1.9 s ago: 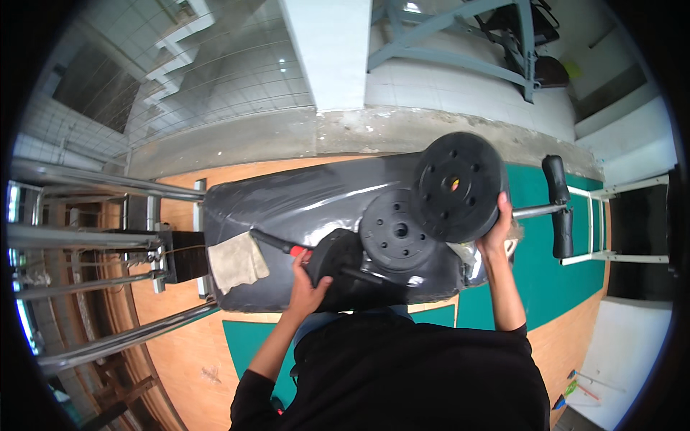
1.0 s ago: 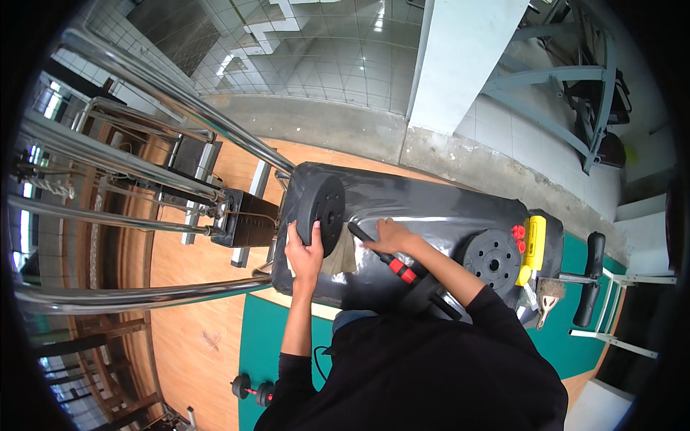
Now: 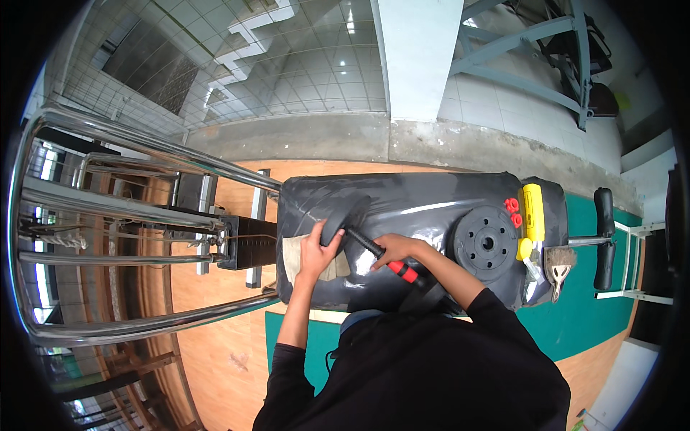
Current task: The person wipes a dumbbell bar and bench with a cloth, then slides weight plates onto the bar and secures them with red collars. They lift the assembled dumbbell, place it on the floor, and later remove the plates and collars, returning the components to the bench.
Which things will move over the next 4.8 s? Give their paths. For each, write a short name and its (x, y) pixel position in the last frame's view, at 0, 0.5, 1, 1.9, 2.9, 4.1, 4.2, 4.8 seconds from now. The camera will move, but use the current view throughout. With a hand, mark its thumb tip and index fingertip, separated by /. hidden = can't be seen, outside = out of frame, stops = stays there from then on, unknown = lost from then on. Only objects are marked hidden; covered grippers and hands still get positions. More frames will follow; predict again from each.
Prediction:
dumbbell bar with red grip: (402, 269) (404, 271) (402, 272) (393, 272) (384, 262) (392, 267) (393, 267) (398, 262)
black weight plate: (344, 223) (379, 243) (377, 242) (382, 242) (372, 245) (368, 241) (369, 241) (374, 235)
black weight plate: (486, 242) (486, 242) (484, 238) (371, 174) (350, 226) (349, 228) (350, 227) (356, 219)
black weight plate: hidden hidden hidden (477, 239) (477, 239) (477, 239) (478, 248) (483, 277)
left hand: (341, 232)/(328, 220) (377, 256)/(365, 241) (376, 254)/(358, 235) (386, 256)/(365, 249) (338, 236)/(335, 224) (346, 220)/(353, 221) (346, 219)/(353, 220) (350, 212)/(357, 211)
right hand: (376, 268)/(384, 252) (470, 260)/(476, 252) (462, 277)/(479, 234) (383, 175)/(367, 162) (379, 224)/(350, 225) (453, 279)/(476, 247) (452, 278)/(476, 245) (474, 286)/(492, 274)

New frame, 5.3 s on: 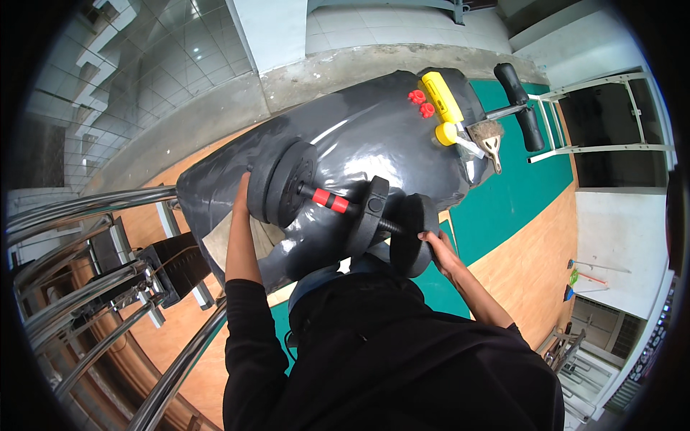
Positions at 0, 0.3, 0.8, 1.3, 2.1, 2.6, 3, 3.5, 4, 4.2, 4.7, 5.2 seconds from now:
dumbbell bar with red grip: (330, 200) (331, 203) (332, 205) (337, 177) (316, 177) (319, 176) (330, 173) (334, 171) (332, 171) (332, 171) (334, 169) (351, 163)
black weight plate: (368, 217) (367, 224) (371, 227) (375, 174) (348, 171) (360, 169) (368, 165) (365, 168) stops
black weight plate: (292, 183) (296, 183) (299, 183) (298, 180) (277, 184) (286, 180) (297, 176) (301, 173) (301, 175) (301, 173) (304, 172) (325, 165)
black weight plate: (270, 178) (274, 176) (277, 176) (276, 182) (249, 190) (256, 186) (261, 184) (265, 182) (268, 183) (268, 181) (270, 181) (278, 172)
black weight plate: (413, 234) (400, 237) (393, 236) (396, 172) (368, 169) (377, 166) (386, 164) stops
red screw collar: (426, 110) (426, 110) (426, 110) (426, 110) (426, 110) (426, 110) (414, 114) (405, 163) (398, 165) (400, 166) hidden hidden
left hand: (259, 174)/(265, 176) (266, 171)/(266, 176) (270, 161)/(265, 158) (265, 180)/(257, 179) (230, 193)/(230, 193) (382, 157)/(362, 132) (380, 162)/(361, 135) (378, 164)/(360, 137) (380, 162)/(360, 135) (379, 160)/(361, 134) (379, 160)/(361, 134) (372, 163)/(358, 135)
right hand: (420, 234)/(420, 229) (397, 249)/(410, 239) (377, 246)/(373, 234) (410, 181)/(414, 171) (382, 168)/(379, 155) (387, 186)/(385, 157) (411, 113)/(426, 101) (406, 176)/(405, 154) (401, 177)/(397, 159) (402, 176)/(402, 161) (400, 197)/(405, 186) (411, 196)/(412, 192)

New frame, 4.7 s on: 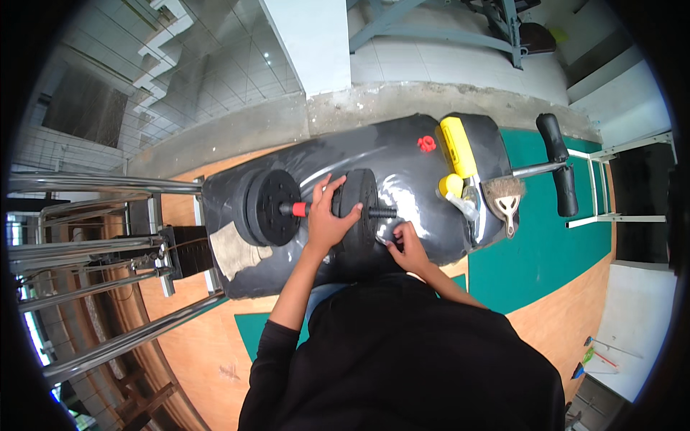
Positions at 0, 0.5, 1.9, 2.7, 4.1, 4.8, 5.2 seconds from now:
dumbbell bar with red grip: (302, 209) (303, 209) (300, 213) (302, 211) (301, 210) (305, 211) (326, 200)
red screw collar: (426, 143) (426, 143) (396, 211) (402, 206) (381, 207) stops
left hand: (358, 207)/(343, 179) (351, 208)/(340, 180) (358, 205)/(341, 179) (366, 200)/(347, 175) (363, 198)/(344, 173) (369, 201)/(351, 175) (327, 203)/(310, 173)
right hand: (388, 245)/(396, 235) (400, 246)/(402, 242) (391, 211)/(393, 203) (432, 203)/(407, 199) (459, 203)/(440, 188) (381, 222)/(382, 204) (380, 204)/(384, 203)

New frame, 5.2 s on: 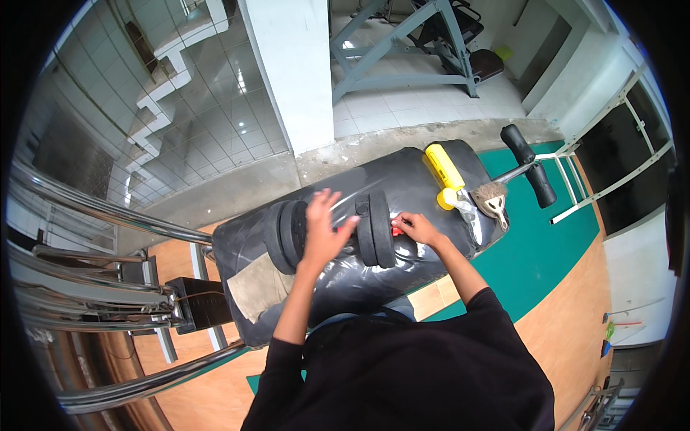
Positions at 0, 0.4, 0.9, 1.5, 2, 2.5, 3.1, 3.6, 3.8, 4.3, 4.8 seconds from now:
black weight plate: (277, 237) (279, 233) (286, 229) (287, 227) (286, 224) (287, 226) (287, 227) (288, 228) (288, 229) (284, 229) (279, 233)
left hand: (354, 220)/(336, 194) (301, 225)/(271, 220) (306, 220)/(276, 214) (304, 220)/(274, 215) (303, 221)/(274, 214) (304, 223)/(274, 216) (305, 224)/(274, 217) (309, 229)/(280, 221) (309, 227)/(279, 220) (303, 214)/(270, 210) (296, 220)/(261, 214)
right hand: (393, 222)/(394, 223) (394, 212)/(396, 226) (398, 238)/(402, 228) (399, 244)/(400, 226) (392, 223)/(396, 246) (399, 245)/(402, 234) (398, 238)/(396, 229) (396, 228)/(399, 243) (399, 230)/(399, 241) (398, 215)/(401, 222) (404, 220)/(406, 220)

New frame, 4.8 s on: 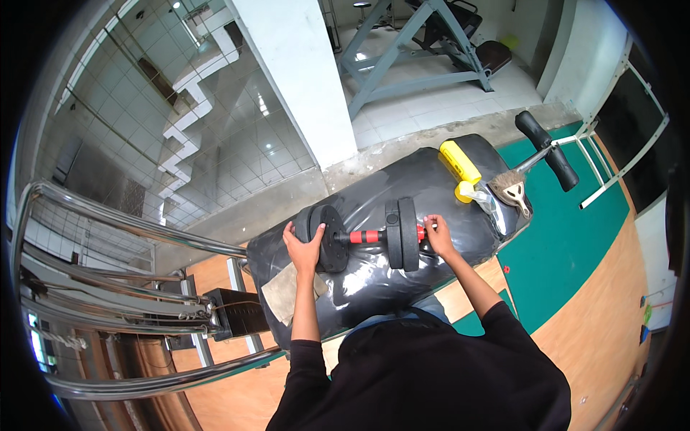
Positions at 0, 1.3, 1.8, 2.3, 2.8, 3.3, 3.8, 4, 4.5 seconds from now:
red screw collar: (507, 269) (507, 269) (507, 269) (506, 267) (514, 286) (525, 314) (414, 322) (376, 340) (301, 306)
left hand: (321, 225)/(289, 223) (390, 352)/(380, 348) (510, 275)/(508, 272) (436, 286)/(433, 284) (472, 293)/(466, 289) (476, 314)/(472, 310) (401, 341)/(398, 331) (379, 338)/(376, 327) (307, 302)/(307, 298)
right hand: (425, 218)/(428, 218) (500, 344)/(500, 346) (511, 324)/(512, 325) (500, 272)/(499, 266) (513, 332)/(515, 331) (515, 319)/(513, 314) (410, 318)/(406, 316) (377, 332)/(373, 334) (315, 289)/(312, 272)

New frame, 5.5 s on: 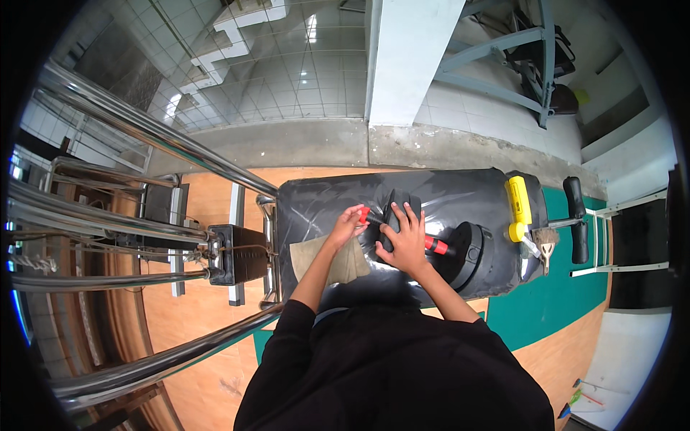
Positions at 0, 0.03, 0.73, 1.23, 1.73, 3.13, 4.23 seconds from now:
left hand: (359, 210)/(363, 204) (359, 210)/(362, 204) (362, 202)/(367, 202) (366, 201)/(366, 209) (366, 211)/(367, 204) (373, 204)/(366, 215) (356, 203)/(360, 211)

